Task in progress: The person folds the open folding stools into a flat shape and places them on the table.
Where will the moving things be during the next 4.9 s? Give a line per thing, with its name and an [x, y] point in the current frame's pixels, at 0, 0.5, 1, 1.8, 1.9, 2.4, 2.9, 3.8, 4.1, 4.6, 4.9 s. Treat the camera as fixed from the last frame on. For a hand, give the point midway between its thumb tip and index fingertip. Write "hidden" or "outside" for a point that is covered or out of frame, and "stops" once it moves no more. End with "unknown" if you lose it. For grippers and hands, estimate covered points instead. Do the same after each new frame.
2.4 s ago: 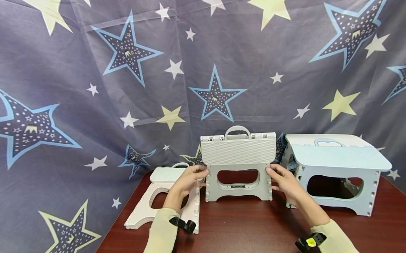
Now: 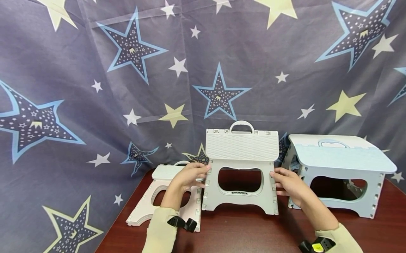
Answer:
pale gray-green folding stool: [241, 165] [241, 166] [241, 167] [240, 168] [240, 168] [240, 169] [239, 170] [238, 173] [237, 175] [238, 179] [238, 182]
left hand: [205, 168] [205, 169] [206, 169] [206, 171] [206, 171] [206, 172] [204, 175] [204, 180] [204, 182] [205, 185] [205, 187]
right hand: [264, 172] [264, 172] [262, 174] [262, 176] [262, 177] [263, 176] [261, 176] [260, 180] [259, 183] [261, 186] [260, 189]

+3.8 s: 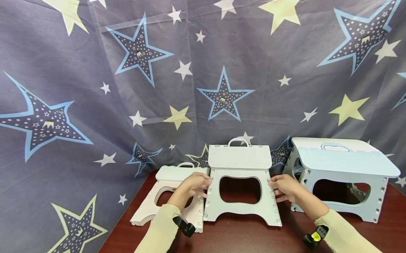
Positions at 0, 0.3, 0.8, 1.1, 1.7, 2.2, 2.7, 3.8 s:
pale gray-green folding stool: [240, 175] [240, 177] [241, 180] [241, 184] [242, 188] [241, 191] stops
left hand: [207, 181] [207, 183] [208, 186] [207, 188] [207, 191] stops
right hand: [262, 182] [262, 184] [263, 188] [263, 191] [265, 192] [265, 195] [264, 197] [260, 190]

